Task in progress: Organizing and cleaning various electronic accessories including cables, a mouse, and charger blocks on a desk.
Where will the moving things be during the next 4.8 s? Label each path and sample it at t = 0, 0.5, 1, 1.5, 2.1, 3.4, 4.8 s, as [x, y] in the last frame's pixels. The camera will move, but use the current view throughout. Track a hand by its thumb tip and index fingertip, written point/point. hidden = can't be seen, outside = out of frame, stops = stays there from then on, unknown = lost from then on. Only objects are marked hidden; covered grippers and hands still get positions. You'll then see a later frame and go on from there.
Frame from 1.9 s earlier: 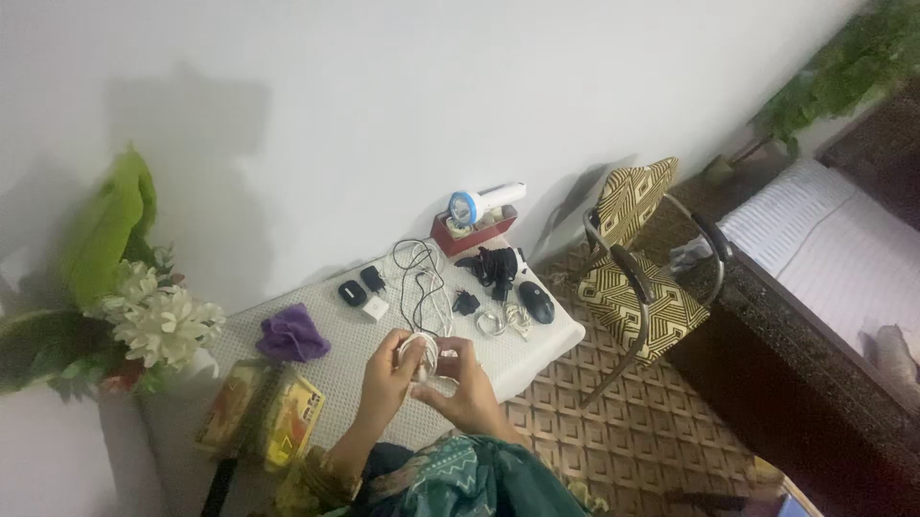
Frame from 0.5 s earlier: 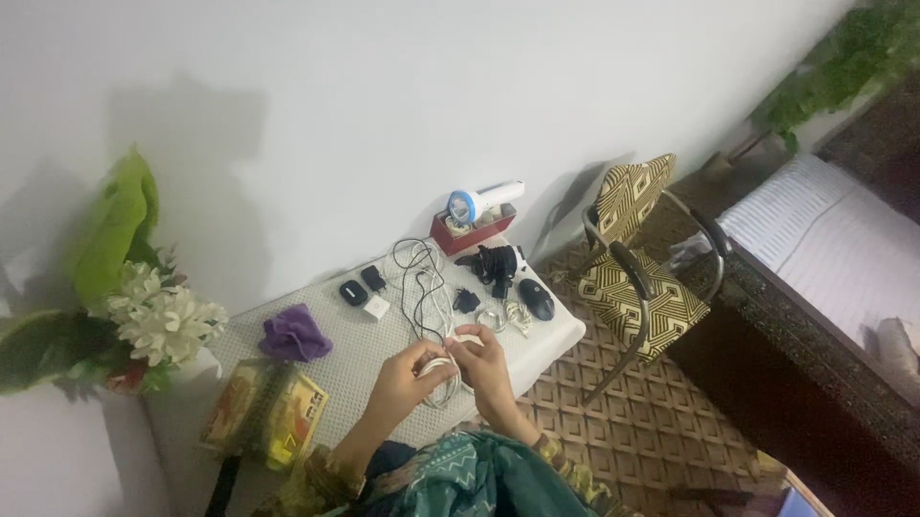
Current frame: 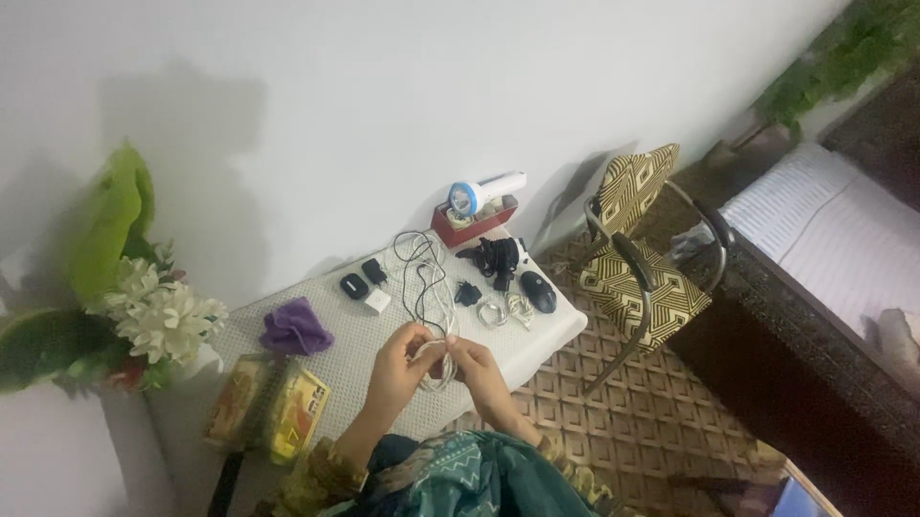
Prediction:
coiled white cable: [437, 365] [447, 364] [451, 370] [446, 364] [449, 359] [467, 357] [478, 354]
left hand: [442, 345]/[433, 345] [443, 357]/[443, 342] [447, 361]/[448, 349] [437, 353]/[438, 347] [444, 346]/[440, 338] [464, 351]/[455, 346] [476, 346]/[472, 331]
right hand: [451, 338]/[433, 355] [451, 358]/[444, 352] [460, 347]/[452, 340] [462, 344]/[454, 337] [461, 342]/[452, 342] [471, 329]/[466, 343] [494, 333]/[475, 332]

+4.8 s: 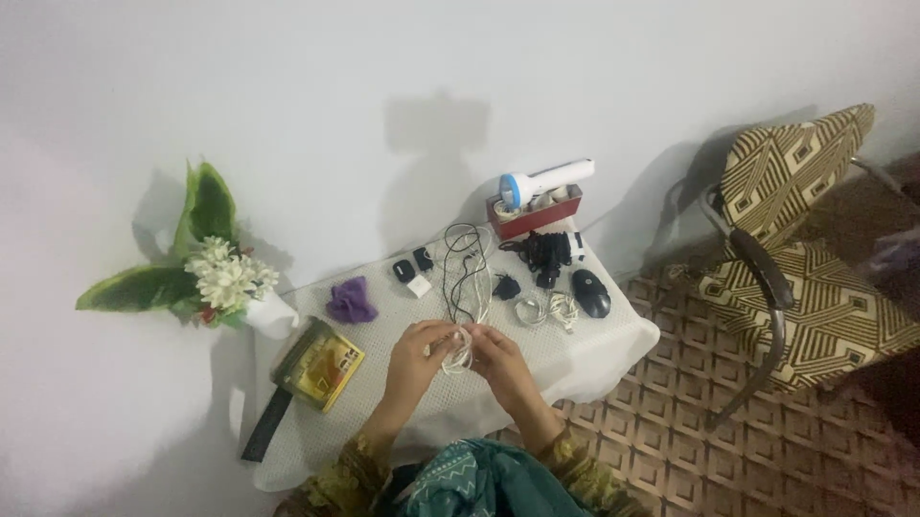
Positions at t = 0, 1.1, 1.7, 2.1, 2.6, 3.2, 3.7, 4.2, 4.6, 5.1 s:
coiled white cable: [456, 350] [440, 335] [494, 373] [537, 383] [537, 354] [517, 344] stops
left hand: [453, 342]/[453, 326] [423, 311]/[436, 304] [426, 336]/[442, 339] [478, 362]/[482, 336] [470, 368]/[479, 337] [444, 358]/[455, 341] [446, 354]/[456, 338] [470, 330]/[451, 289] [455, 337]/[461, 317] [429, 331]/[433, 326]
right hand: [477, 333]/[463, 328] [452, 334]/[443, 326] [501, 386]/[498, 376] [542, 394]/[542, 386] [543, 365]/[547, 358] [518, 354]/[517, 352] stops

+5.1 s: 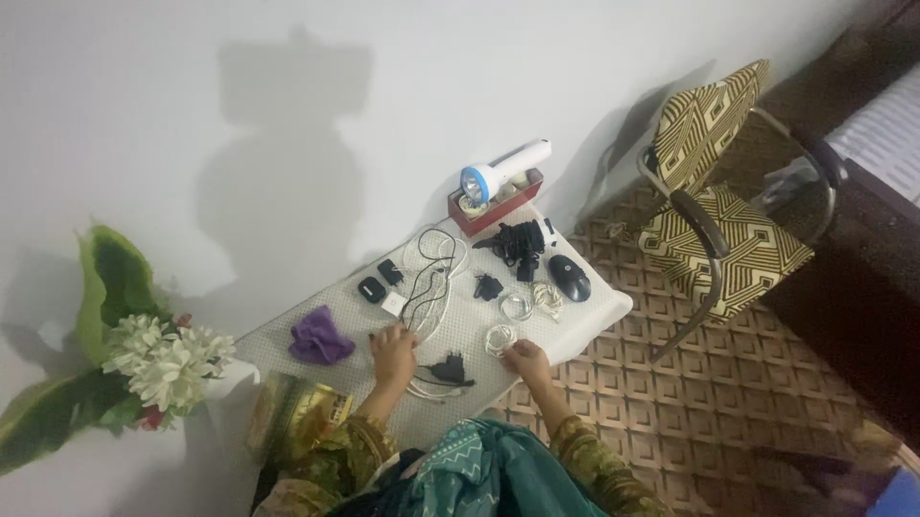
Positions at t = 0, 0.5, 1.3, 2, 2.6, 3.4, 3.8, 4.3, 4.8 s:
purple cloth: [319, 336] [319, 336] [319, 336] [319, 336] [319, 336] [319, 336] [319, 336] [346, 299] [401, 314]
tangle of black and white charger cables: [430, 297] [433, 301] [429, 303] [435, 299] [454, 307] [409, 346] [390, 365] stops
left hand: [411, 350]/[415, 343] [414, 345]/[413, 339] [408, 367]/[411, 343] [440, 340]/[426, 303] [443, 330]/[461, 314] [430, 366]/[430, 349] [396, 324]/[380, 316] [364, 325]/[357, 298] [400, 330]/[388, 305]
right hand: [506, 346]/[505, 347] [518, 341]/[523, 346] [450, 408]/[446, 360] [452, 392]/[457, 351] [451, 394]/[455, 351] [452, 394]/[456, 355] [453, 392]/[456, 354] [451, 392]/[454, 352] [474, 379]/[457, 352]

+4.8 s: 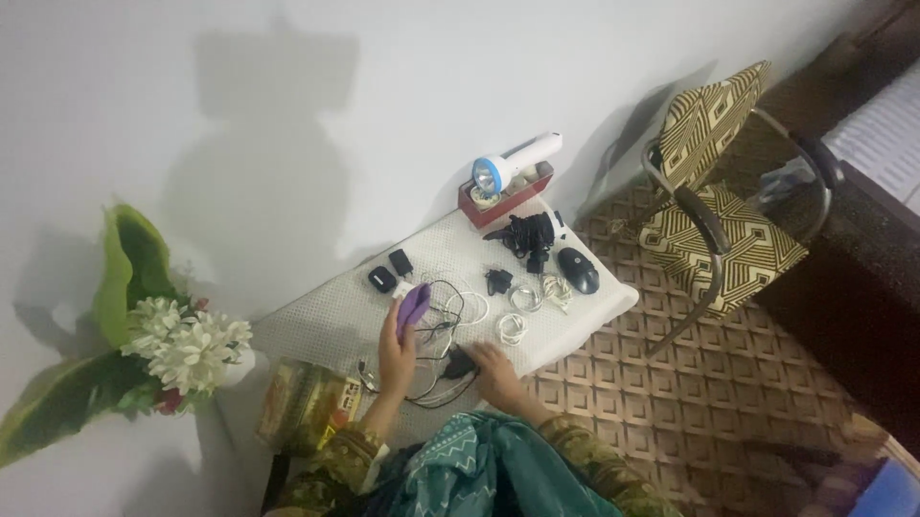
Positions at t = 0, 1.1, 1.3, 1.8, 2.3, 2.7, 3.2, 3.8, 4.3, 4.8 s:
coiled white cable: [510, 329] [479, 333] [480, 334] [490, 318] [507, 316] [510, 336] stops
purple cloth: [413, 306] [479, 309] [473, 306] [456, 318] [471, 307] [404, 327] [391, 327] [400, 338] [415, 321] [449, 298]
small black plug adapter: [497, 281] [497, 281] [497, 281] [497, 281] [497, 281] [497, 281] [497, 281] [496, 280] [476, 286] [474, 295]
left hand: [411, 323]/[398, 298] [463, 327]/[464, 304] [463, 326]/[461, 307] [456, 323]/[454, 321] [445, 319]/[458, 305] [396, 322]/[401, 306] [390, 327]/[388, 310] [405, 354]/[404, 319] [414, 335]/[411, 305] [460, 322]/[458, 285]
right hand: [481, 372]/[465, 345] [487, 314]/[473, 314] [488, 312]/[474, 316] [512, 301]/[493, 304] [533, 299]/[513, 301] [523, 317]/[511, 320] [504, 303]/[510, 281] [493, 288]/[488, 273] [474, 293]/[482, 270] [475, 299]/[455, 294]

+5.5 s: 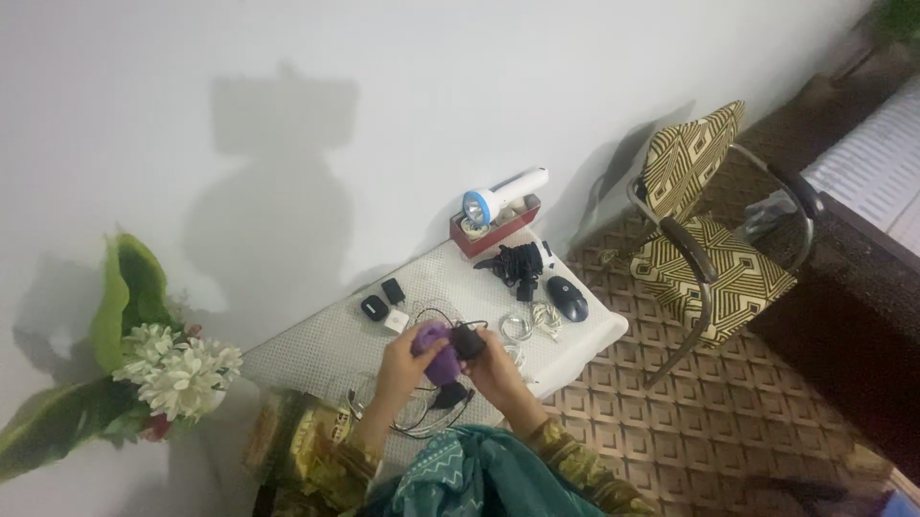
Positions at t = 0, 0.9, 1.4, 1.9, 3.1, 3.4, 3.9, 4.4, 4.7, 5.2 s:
purple cloth: [437, 353] [420, 348] [437, 349] [419, 375] [400, 393] [397, 392] [356, 402] [384, 363] [405, 359] [434, 355]
small black plug adapter: [466, 342] [461, 345] [467, 359] [486, 336] [494, 307] stops
white charger block: [395, 320] [395, 320] [395, 320] [395, 320] [395, 320] [395, 320] [398, 308] [416, 336] [431, 360] [441, 358]
left hand: [446, 346]/[437, 323] [433, 338]/[420, 325] [457, 348]/[449, 340] [431, 358]/[424, 348] [412, 377]/[403, 366] [407, 381]/[393, 370] [379, 412]/[341, 381] [401, 368]/[371, 336] [422, 357]/[414, 341] [459, 364]/[439, 336]
right hand: [482, 330]/[463, 336] [457, 341]/[456, 340] [449, 364]/[448, 354] [487, 334]/[482, 334] [530, 311]/[526, 303] [473, 316]/[472, 311] [394, 330]/[393, 303] [399, 340]/[381, 366] [440, 333]/[435, 359] [454, 333]/[442, 368]

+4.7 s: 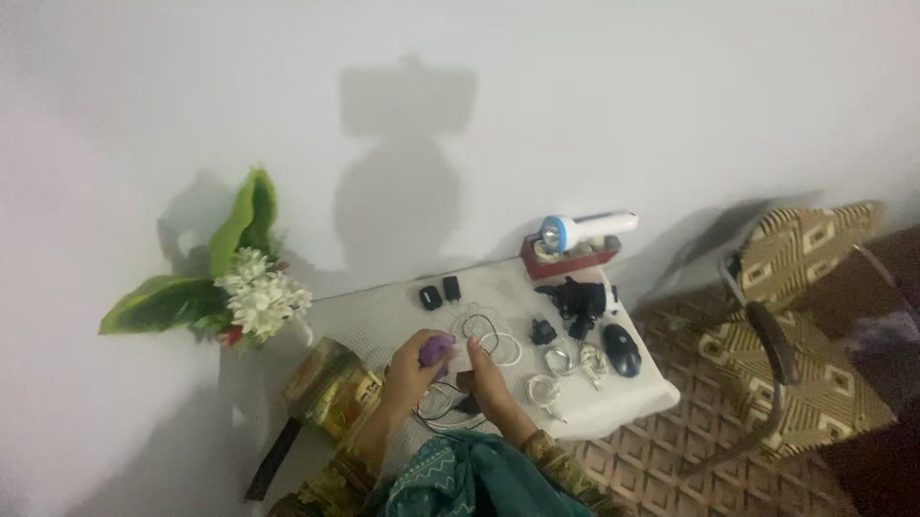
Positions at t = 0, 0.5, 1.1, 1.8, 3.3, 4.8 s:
purple cloth: [436, 352] [464, 357] [456, 352] [470, 354] [457, 359] [458, 366]
white charger block: [460, 360] [469, 361] [480, 362] [490, 351] [488, 347] [492, 356]
left hand: [452, 355]/[449, 337] [484, 373]/[473, 340] [476, 348]/[473, 342] [488, 377]/[486, 336] [461, 366]/[461, 339] [468, 374]/[467, 351]
right hand: [475, 339]/[463, 361] [489, 343]/[467, 372] [496, 342]/[478, 366] [507, 340]/[479, 355] [507, 344]/[482, 332] [505, 351]/[482, 343]

